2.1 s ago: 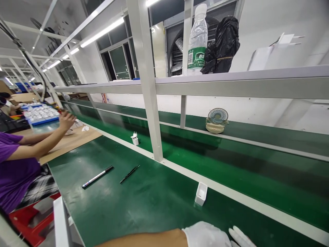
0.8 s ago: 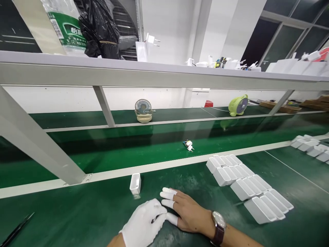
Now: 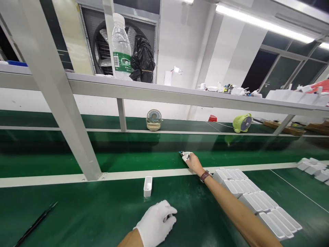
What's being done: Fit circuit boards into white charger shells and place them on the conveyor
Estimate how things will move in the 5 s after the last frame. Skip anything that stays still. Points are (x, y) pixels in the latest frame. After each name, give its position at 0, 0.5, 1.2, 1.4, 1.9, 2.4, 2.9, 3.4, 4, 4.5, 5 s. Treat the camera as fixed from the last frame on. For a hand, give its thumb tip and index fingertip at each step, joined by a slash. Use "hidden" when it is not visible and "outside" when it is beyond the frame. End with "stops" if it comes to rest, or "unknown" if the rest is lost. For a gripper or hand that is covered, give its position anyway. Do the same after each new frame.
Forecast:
circuit board with white plug cap: (185, 156) (183, 209) (193, 214) (193, 208) (192, 200) (190, 202) (191, 196) (181, 198) (182, 198) (184, 196) (186, 196)
white charger shell: (148, 187) (148, 187) (148, 187) (148, 187) (148, 187) (148, 187) (164, 208) (166, 211) (166, 214) stops
left hand: (171, 218)/(176, 215) (178, 224)/(170, 224) (176, 226)/(179, 195) (178, 225)/(183, 200) (177, 222)/(175, 196) (157, 197)/(148, 175) (168, 215)/(166, 202) (170, 215)/(167, 214) (174, 218)/(170, 214) (174, 218)/(172, 207) (176, 218)/(171, 214)
right hand: (183, 156)/(183, 153) (197, 234)/(189, 216) (185, 236)/(187, 221) (184, 226)/(182, 207) (186, 224)/(178, 199) (186, 214)/(181, 193) (188, 212)/(184, 194) (186, 220)/(183, 199) (185, 222)/(181, 203) stops

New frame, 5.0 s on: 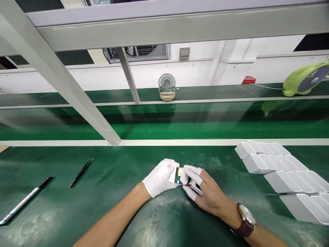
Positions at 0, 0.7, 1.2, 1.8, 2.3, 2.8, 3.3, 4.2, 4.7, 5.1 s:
circuit board with white plug cap: (180, 176) (180, 176) (181, 177) (181, 177) (179, 176) (179, 176) (180, 177) (176, 175) (175, 173) (172, 172)
left hand: (182, 180)/(178, 176) (182, 180)/(177, 177) (183, 178)/(177, 178) (182, 179)/(179, 176) (182, 180)/(179, 176) (187, 182)/(181, 177) (191, 183)/(180, 180) (182, 176)/(182, 164) (176, 171)/(181, 163) (171, 164)/(176, 159)
right hand: (190, 185)/(186, 171) (189, 186)/(187, 171) (190, 188)/(185, 173) (190, 187)/(185, 173) (189, 187)/(184, 173) (187, 186)/(184, 173) (186, 186)/(182, 173) (189, 182)/(181, 172) (188, 183)/(177, 175) (185, 185)/(177, 176)

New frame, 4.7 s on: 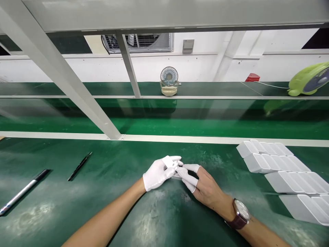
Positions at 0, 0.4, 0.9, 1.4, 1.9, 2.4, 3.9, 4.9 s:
circuit board with white plug cap: (176, 170) (172, 169) (175, 157) (172, 166) (179, 157) (173, 167) (176, 170) (177, 172)
white charger shell: (176, 175) (175, 176) (176, 169) (175, 172) (180, 166) (179, 171) (181, 172) (183, 172)
left hand: (177, 168)/(181, 160) (172, 161)/(177, 156) (157, 152)/(167, 148) (174, 162)/(176, 158) (159, 154)/(167, 148) (172, 164)/(173, 152) (178, 174)/(180, 160) (178, 174)/(181, 161)
right hand: (188, 180)/(178, 172) (186, 182)/(177, 174) (188, 176)/(182, 170) (184, 178)/(175, 169) (191, 173)/(184, 165) (187, 178)/(184, 166) (187, 178)/(183, 169) (191, 178)/(188, 169)

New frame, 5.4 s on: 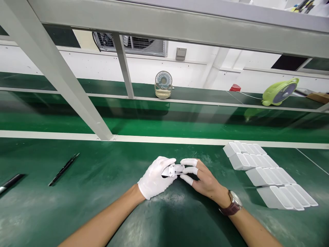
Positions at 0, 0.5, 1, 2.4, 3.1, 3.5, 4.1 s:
circuit board with white plug cap: (172, 171) (171, 171) (173, 170) (172, 171) (177, 162) (180, 158) (178, 164)
white charger shell: (177, 170) (178, 171) (180, 170) (181, 174) (180, 178) (182, 174) (177, 171)
left hand: (172, 174)/(175, 160) (172, 173)/(176, 161) (172, 173)/(175, 160) (174, 175)/(170, 152) (178, 178)/(177, 160) (176, 176)/(179, 159) (160, 164)/(167, 161)
right hand: (185, 176)/(182, 171) (185, 178)/(182, 167) (185, 177)/(182, 166) (183, 173)/(178, 162) (184, 167)/(175, 167) (186, 166)/(181, 161) (184, 174)/(181, 168)

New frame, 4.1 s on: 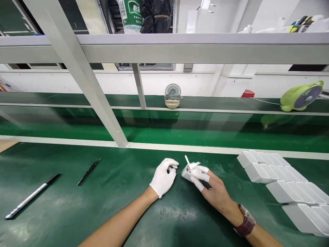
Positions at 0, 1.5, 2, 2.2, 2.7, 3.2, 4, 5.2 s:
circuit board with white plug cap: (190, 166) (157, 131) (149, 128) (108, 120) stops
white charger shell: (189, 174) (164, 132) (154, 129) (157, 127) stops
white charger shell: (253, 173) (253, 173) (253, 173) (253, 173) (253, 173) (250, 174) (172, 161) (172, 164)
left hand: (172, 170)/(179, 167) (155, 136)/(153, 138) (147, 136)/(144, 134) (151, 143)/(149, 139) (228, 167)/(230, 161) (263, 191)/(262, 188) (173, 167)/(173, 164) (173, 164)/(172, 150)
right hand: (196, 180)/(192, 174) (187, 213)/(180, 212) (187, 212)/(181, 218) (187, 211)/(183, 210) (183, 208)/(184, 199) (189, 210)/(189, 207) (189, 194)/(184, 187) (190, 192)/(183, 187)

